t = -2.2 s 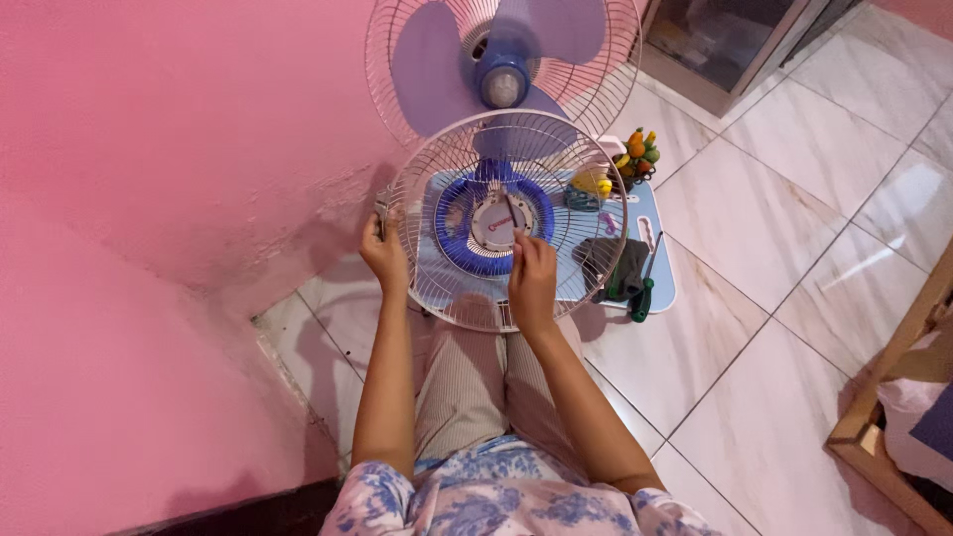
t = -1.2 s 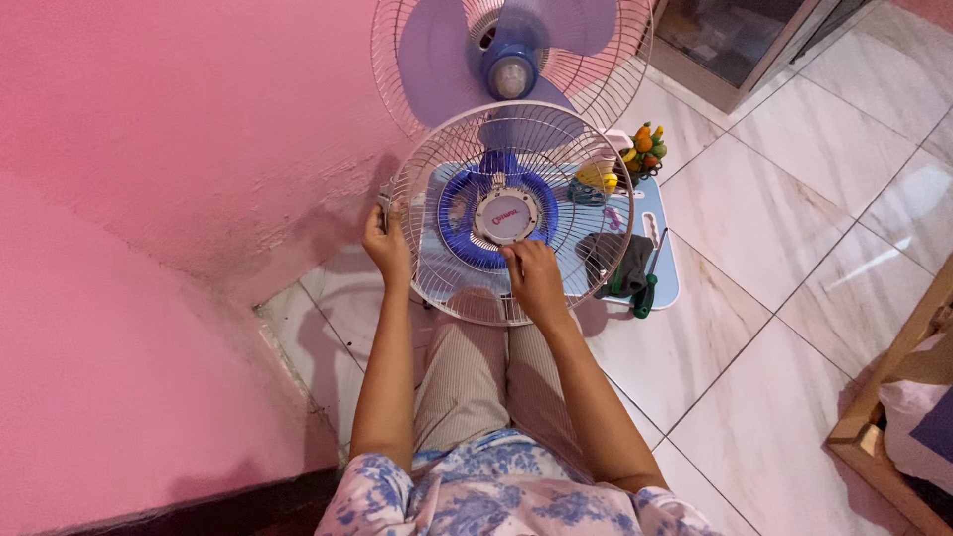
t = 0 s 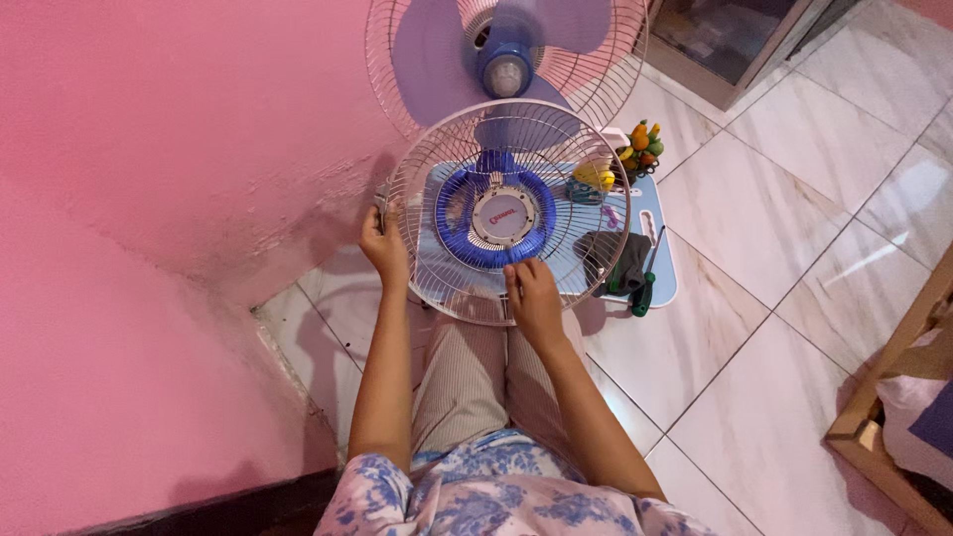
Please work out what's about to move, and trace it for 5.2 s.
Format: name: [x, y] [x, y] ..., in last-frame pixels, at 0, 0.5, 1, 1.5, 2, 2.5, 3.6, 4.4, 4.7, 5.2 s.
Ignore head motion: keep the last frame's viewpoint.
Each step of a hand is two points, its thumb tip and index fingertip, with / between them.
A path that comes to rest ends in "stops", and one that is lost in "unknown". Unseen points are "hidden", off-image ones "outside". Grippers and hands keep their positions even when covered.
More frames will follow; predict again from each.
small black-handled brush: [515, 277] [487, 237] [521, 215] [497, 229] [504, 225] [494, 234] [508, 225] [556, 229] [556, 244] [556, 238]
right hand: [506, 269]/[513, 271] [495, 257]/[492, 246] [524, 246]/[523, 231] [507, 255]/[504, 240] [509, 252]/[507, 239] [506, 255]/[503, 248] [514, 245]/[512, 237] [572, 238]/[562, 238] [568, 238]/[559, 248] [570, 247]/[562, 251]

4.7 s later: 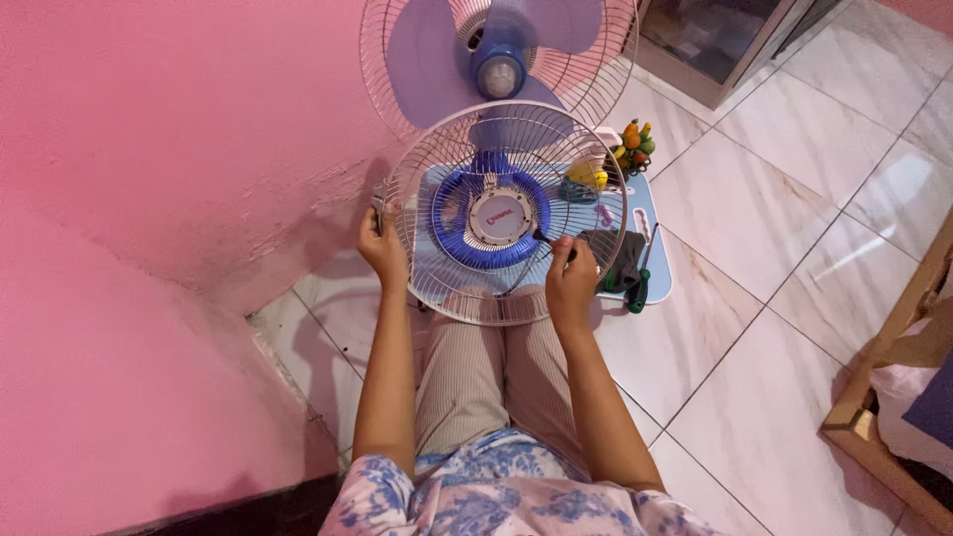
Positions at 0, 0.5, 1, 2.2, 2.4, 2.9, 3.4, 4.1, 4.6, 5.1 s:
small black-handled brush: [552, 243] [553, 237] [543, 248] [500, 226] [491, 236] [508, 224] [518, 216] [488, 238] [494, 232] [549, 231]
right hand: [565, 237]/[556, 247] [567, 246]/[559, 250] [549, 251]/[542, 260] [502, 252]/[501, 236] [496, 257]/[495, 244] [513, 245]/[511, 233] [520, 241]/[518, 230] [496, 258]/[494, 249] [502, 251]/[501, 243] [563, 242]/[554, 245]

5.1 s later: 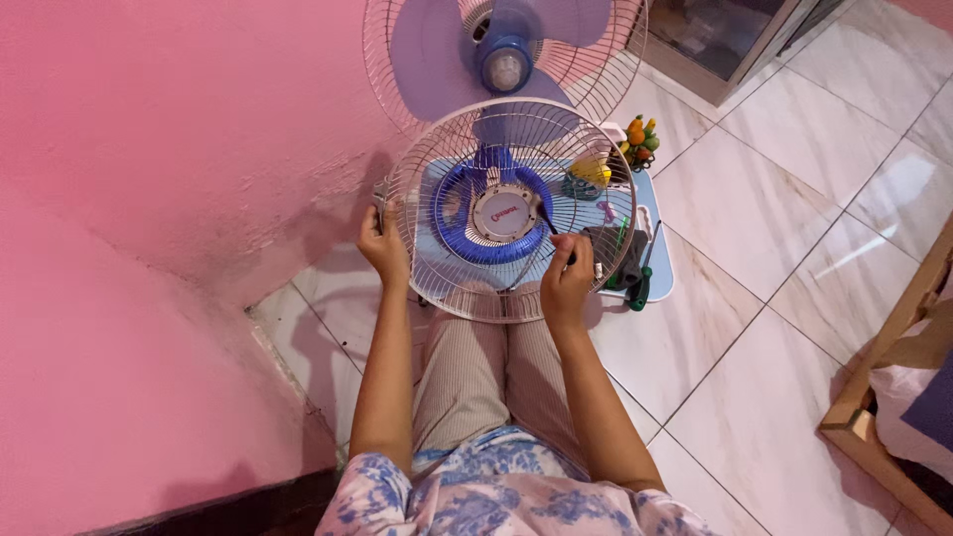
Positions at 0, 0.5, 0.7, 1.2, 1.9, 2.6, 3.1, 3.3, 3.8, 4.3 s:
small black-handled brush: [551, 228] [554, 239] [532, 251] [484, 241] [503, 223] [510, 219] [522, 223] [528, 240] [497, 231] [488, 249]
right hand: [565, 239]/[555, 242] [566, 245]/[557, 252] [537, 256]/[534, 266] [484, 264]/[485, 253] [506, 246]/[504, 233] [514, 246]/[514, 233] [519, 245]/[518, 238] [525, 250]/[524, 256] [496, 255]/[496, 246] [487, 269]/[489, 266]

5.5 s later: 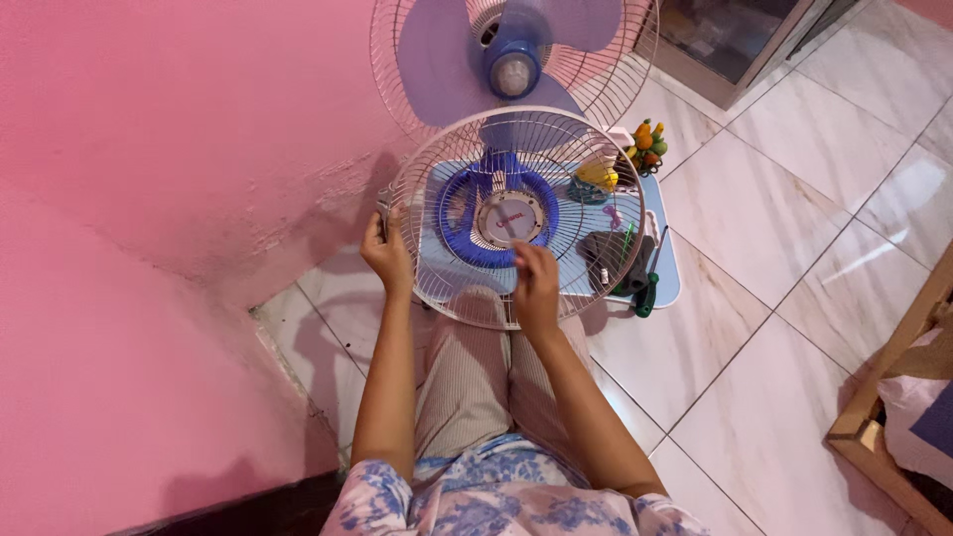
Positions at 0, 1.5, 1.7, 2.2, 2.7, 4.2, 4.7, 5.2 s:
small black-handled brush: [511, 237] [518, 271] [493, 250] [494, 232] [504, 229] [535, 210] [505, 203] [502, 206]
left hand: [393, 210]/[395, 208] [392, 211]/[388, 206] [392, 211]/[394, 208] [391, 211]/[393, 211] [391, 211]/[394, 210] [445, 163]/[436, 144] [457, 158]/[453, 131] [459, 159]/[456, 136]
right hand: [518, 258]/[516, 241] [521, 273]/[517, 280] [498, 267]/[496, 258] [498, 262]/[498, 243] [508, 262]/[508, 243] [537, 260]/[543, 233] [508, 248]/[507, 222] [515, 244]/[513, 220]

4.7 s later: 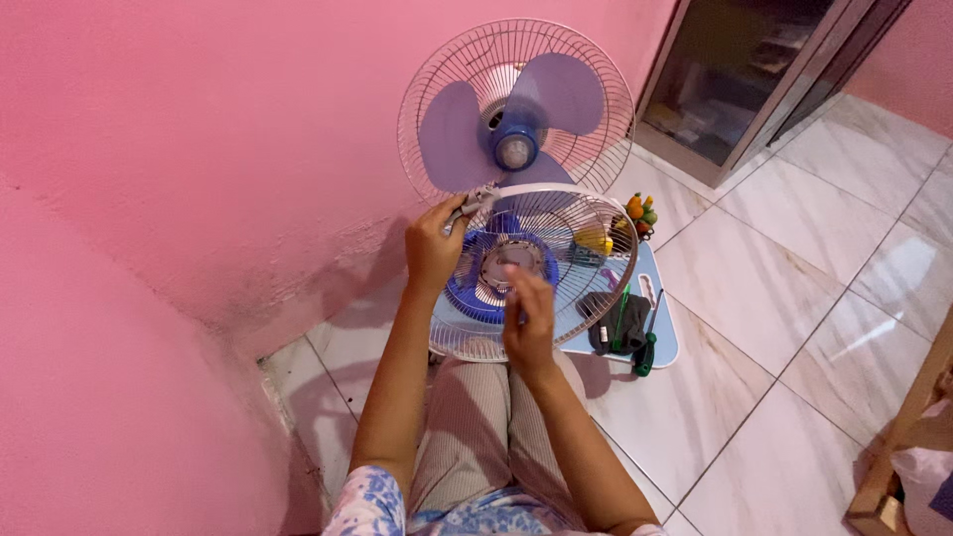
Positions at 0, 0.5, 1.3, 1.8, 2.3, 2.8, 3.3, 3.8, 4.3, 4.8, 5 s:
small black-handled brush: [506, 253] [503, 255] [558, 243] [518, 235] [539, 232] [558, 230] [590, 234] [564, 177] [555, 177] [543, 239] [559, 237]
left hand: [464, 215]/[461, 193] [467, 216]/[464, 196] [472, 216]/[476, 196] [449, 228]/[443, 213] [428, 239]/[418, 229] [409, 254]/[402, 244] [407, 256]/[402, 247] [406, 256]/[401, 247] [494, 201]/[492, 176] [485, 200]/[493, 181] [484, 202]/[491, 183]
right hand: [509, 293]/[508, 269] [515, 288]/[513, 267] [573, 266]/[566, 255] [530, 279]/[531, 260] [547, 275]/[548, 253] [555, 267]/[560, 244] [600, 259]/[596, 243] [570, 204]/[567, 188] [562, 213]/[560, 193] [549, 271]/[550, 249] [557, 271]/[563, 248]

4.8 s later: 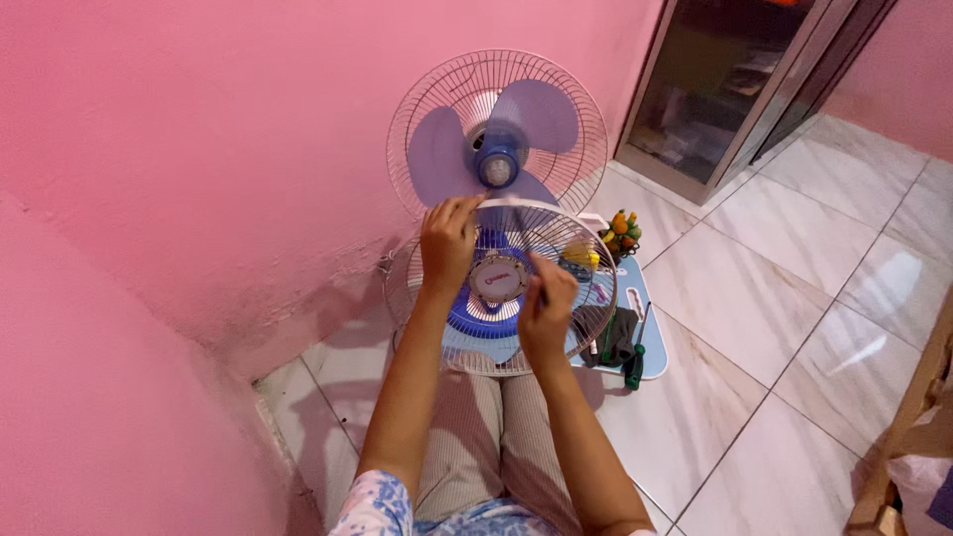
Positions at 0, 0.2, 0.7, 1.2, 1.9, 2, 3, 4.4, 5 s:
white wire front fan grille: [499, 278] [499, 279] [504, 276] [522, 270] [519, 271] [520, 273] [505, 280] [483, 281] [508, 254]
small black-handled brush: [527, 249] [542, 246] [536, 242] [512, 246] [564, 233] [565, 233] [561, 190] [504, 242] [547, 218]
left hand: [472, 213]/[479, 195] [471, 215]/[477, 197] [438, 217]/[441, 204] [434, 225]/[427, 218] [423, 242]/[416, 238] [422, 244]/[416, 240] [408, 253]/[401, 248] [448, 214]/[453, 201] [425, 206]/[420, 198]
right hand: [533, 279]/[534, 258] [541, 278]/[546, 257] [539, 279]/[544, 255] [513, 280]/[516, 256] [551, 262]/[559, 239] [558, 262]/[566, 240] [562, 221]/[563, 204] [512, 281]/[513, 261] [541, 263]/[547, 239]

